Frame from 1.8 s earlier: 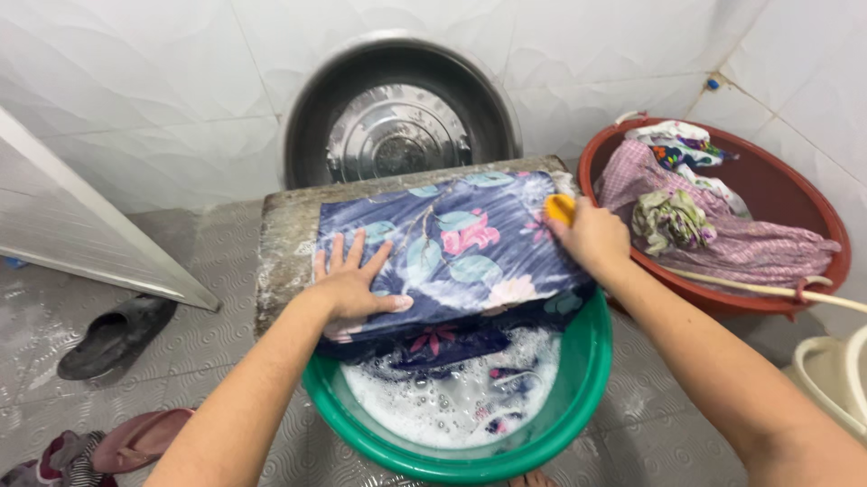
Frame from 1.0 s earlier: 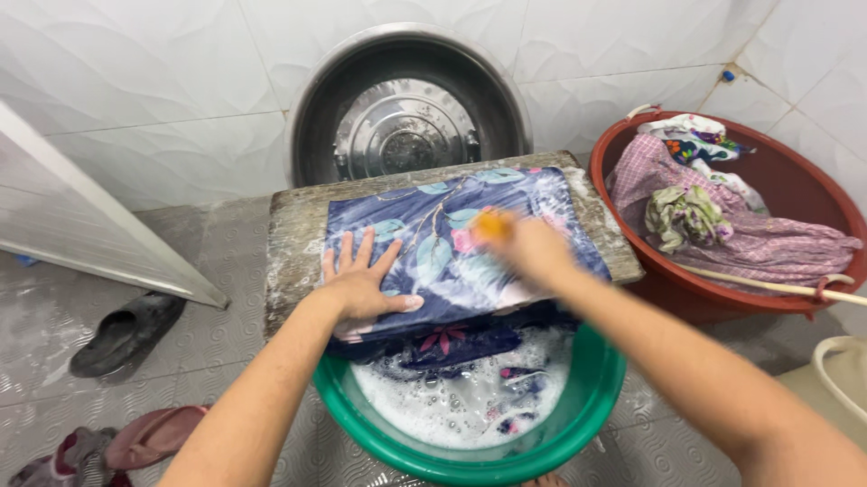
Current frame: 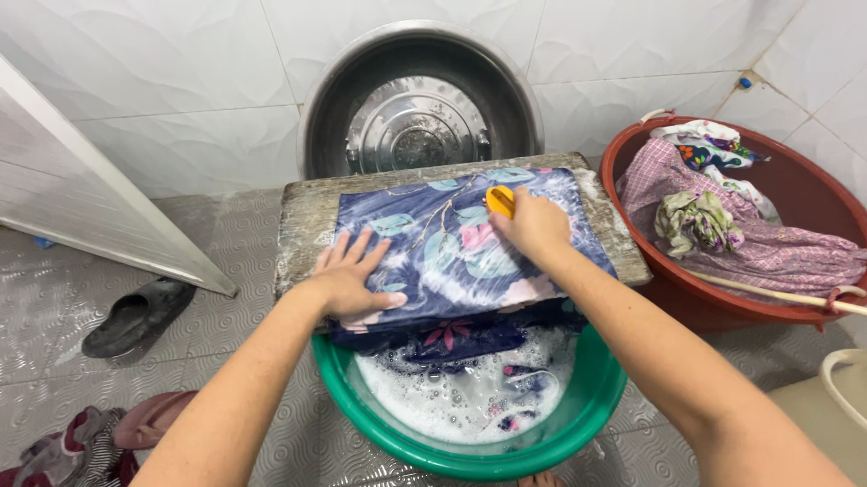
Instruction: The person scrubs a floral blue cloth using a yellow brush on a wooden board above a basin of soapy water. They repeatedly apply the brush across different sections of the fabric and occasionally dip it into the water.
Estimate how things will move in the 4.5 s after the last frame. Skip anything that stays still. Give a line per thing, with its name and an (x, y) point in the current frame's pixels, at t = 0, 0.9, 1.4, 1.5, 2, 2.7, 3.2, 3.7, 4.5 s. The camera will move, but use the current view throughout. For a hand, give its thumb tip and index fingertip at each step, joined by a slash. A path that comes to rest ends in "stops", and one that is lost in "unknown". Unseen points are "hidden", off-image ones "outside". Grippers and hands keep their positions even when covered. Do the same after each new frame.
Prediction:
yellow scrub brush: (503, 203) (447, 213) (378, 249) (348, 299) (358, 272) (345, 269) (351, 227) (484, 200) (522, 216)
left hand: (403, 304)/(386, 240) (350, 325)/(346, 246) (345, 334)/(334, 245) (345, 336)/(334, 247) (345, 330)/(333, 246) (345, 318)/(325, 237) (361, 272)/(331, 227) (421, 258)/(406, 223) (411, 257)/(401, 221)
right hand: (477, 218)/(490, 203) (428, 223)/(455, 203) (369, 267)/(381, 239) (354, 309)/(364, 277) (357, 293)/(369, 265) (341, 286)/(356, 260) (352, 242)/(369, 219) (486, 219)/(498, 203) (509, 232)/(527, 210)

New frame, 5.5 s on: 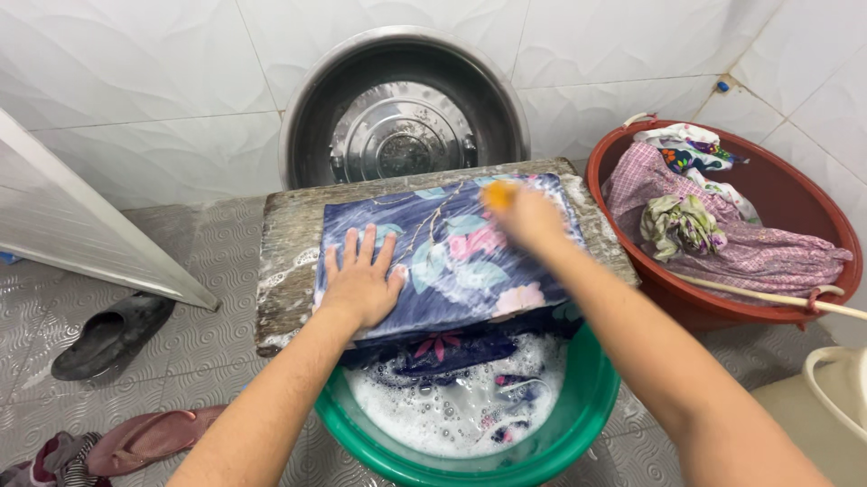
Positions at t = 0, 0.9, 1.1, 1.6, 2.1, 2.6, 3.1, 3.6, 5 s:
yellow scrub brush: (500, 199) (389, 246) (342, 295) (375, 205) (534, 175) (406, 266) (437, 271) (571, 201) (312, 221)
left hand: (403, 270)/(390, 233) (326, 243)/(333, 230) (311, 242)/(315, 234) (347, 269)/(319, 229) (345, 263)/(335, 233) (346, 259)/(332, 230) (355, 255)/(334, 227) (379, 269)/(370, 237) (347, 243)/(308, 200)
right hand: (484, 202)/(510, 205) (379, 258)/(404, 243) (350, 314)/(360, 284) (372, 218)/(396, 211) (522, 177)/(550, 176) (398, 275)/(405, 253) (433, 285)/(456, 275) (559, 208)/(589, 200) (326, 233)/(321, 222)

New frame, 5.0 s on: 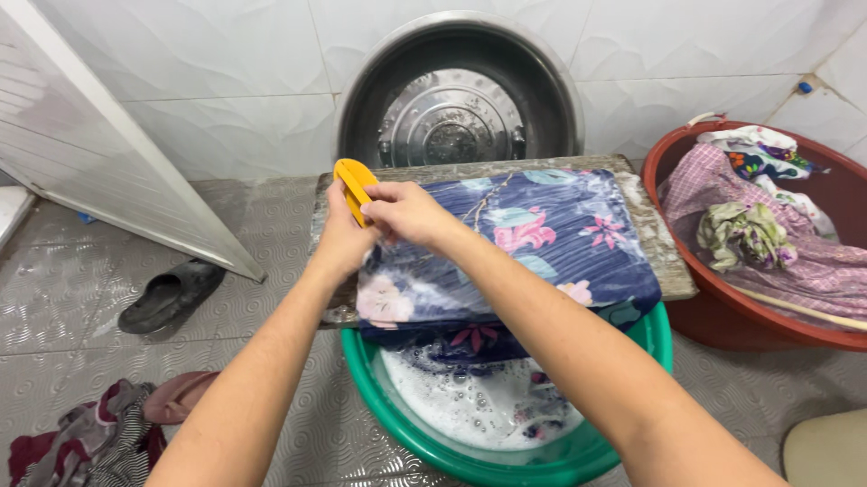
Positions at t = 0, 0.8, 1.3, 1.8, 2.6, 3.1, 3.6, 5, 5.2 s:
yellow scrub brush: (359, 193) (321, 202) (338, 189) (329, 202) stops
blue floral cloth: (503, 257) (503, 257) (500, 250) (510, 257) (542, 228) (506, 237) (500, 267) (500, 271) (504, 262)
left hand: (388, 219)/(354, 174) (326, 222)/(311, 213) (348, 213)/(321, 182) (381, 254)/(363, 234) (349, 152)/(359, 148) (392, 171)/(375, 116) (397, 273)/(383, 270) (400, 206)/(408, 210) (381, 165)/(393, 161)
right hand: (369, 208)/(363, 197) (589, 207)/(599, 206) (601, 218)/(622, 228) (625, 202)/(618, 210) (701, 110)/(680, 126) (599, 139)/(609, 116) (606, 257)/(611, 262) (560, 187)/(558, 200) (597, 148)/(581, 155)

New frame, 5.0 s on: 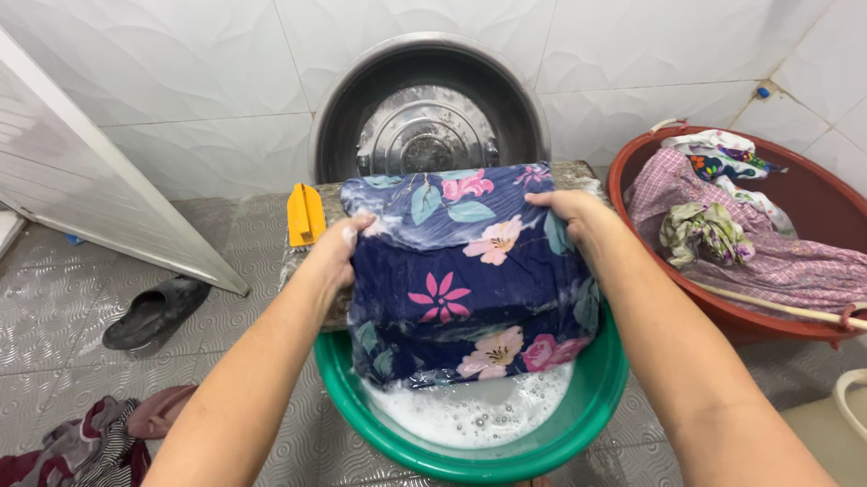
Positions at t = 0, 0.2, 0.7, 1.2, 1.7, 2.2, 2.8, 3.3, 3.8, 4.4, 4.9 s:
yellow scrub brush: (306, 215) (306, 215) (306, 215) (306, 215) (306, 215) (306, 215) (306, 215) (306, 215) (304, 211) (432, 233) (451, 369)
blue floral cloth: (467, 275) (467, 267) (463, 255) (465, 262) (468, 257) (464, 260) (470, 264) (462, 261) (469, 257) stops
left hand: (375, 216)/(384, 221) (356, 178)/(368, 175) (347, 158)/(324, 148) (347, 236)/(337, 239) (352, 250)/(339, 246) (351, 277)/(343, 275) (373, 291)/(345, 289) (353, 314)/(337, 329) (332, 230)/(283, 238) (453, 272)/(446, 251) (406, 268)/(398, 234)
right hand: (529, 195)/(529, 208) (559, 157)/(546, 165) (537, 155)/(561, 159) (552, 239)/(569, 247) (604, 231)/(602, 231) (517, 233)/(523, 215) (454, 267)/(450, 226) (432, 224)/(451, 185) (381, 313)/(364, 286) (432, 224)/(432, 224) (458, 375)/(457, 353)

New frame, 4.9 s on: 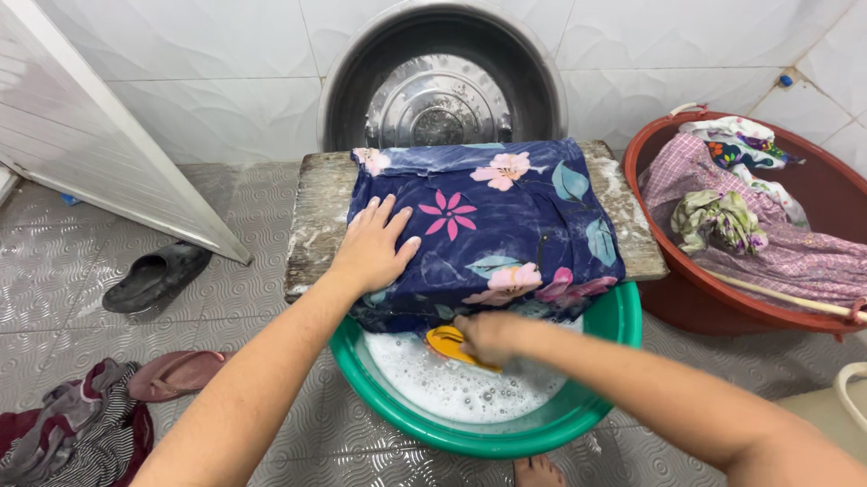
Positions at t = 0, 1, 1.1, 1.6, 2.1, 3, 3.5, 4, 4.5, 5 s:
yellow scrub brush: (458, 346) (447, 301) (466, 238) (523, 50) (491, 91) (438, 240) (469, 205) (499, 177) (498, 168) (452, 178)
left hand: (415, 243)/(408, 208) (415, 244)/(406, 207) (415, 244)/(407, 207) (415, 244)/(407, 208) (413, 243)/(404, 208) (397, 235)/(393, 207) (395, 237)/(392, 209) (394, 235)/(391, 208) (388, 235)/(389, 208) (370, 232)/(361, 205)
right hand: (463, 352)/(462, 331) (457, 340)/(440, 325) (470, 286)/(457, 273) (495, 98)/(497, 29) (478, 133)/(479, 69) (443, 247)/(442, 213) (455, 226)/(454, 201) (472, 205)/(482, 182) (476, 181)/(497, 164) (442, 193)/(453, 174)

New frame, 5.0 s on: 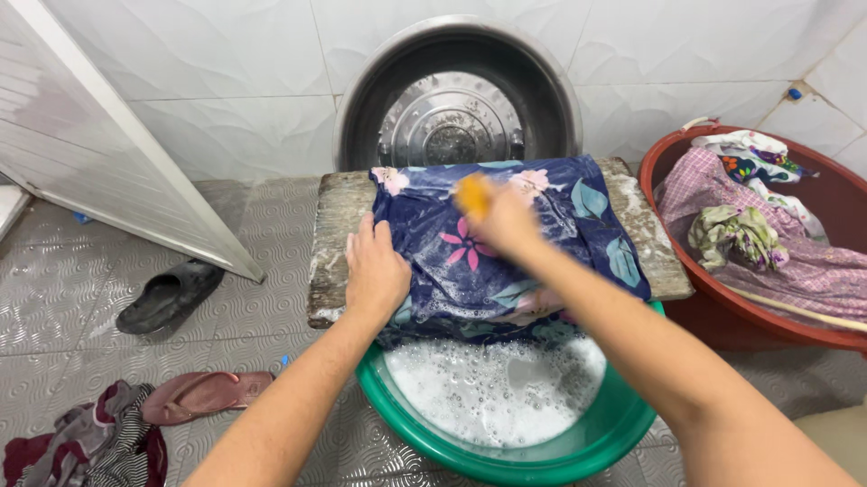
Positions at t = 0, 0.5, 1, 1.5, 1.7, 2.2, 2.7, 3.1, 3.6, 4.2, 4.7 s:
yellow scrub brush: (474, 199) (422, 228) (397, 233) (394, 210) (418, 192) (381, 239) (411, 255) (412, 294) (397, 295) (450, 208) (457, 230)
left hand: (393, 253)/(384, 226) (371, 231)/(364, 228) (369, 229)/(359, 224) (385, 262)/(359, 265) (384, 267)/(357, 268) (380, 275)/(352, 276) (397, 298)/(373, 305) (377, 310)/(360, 307) (366, 315)/(346, 334) (346, 295)/(344, 292) (407, 236)/(405, 225)
right hand: (465, 214)/(475, 194) (414, 243)/(417, 215) (401, 250)/(396, 208) (395, 231)/(388, 200) (412, 212)/(424, 185) (389, 257)/(389, 225) (420, 283)/(409, 249) (418, 308)/(405, 269) (403, 314)/(388, 272) (423, 228)/(431, 213) (451, 248)/(454, 212)

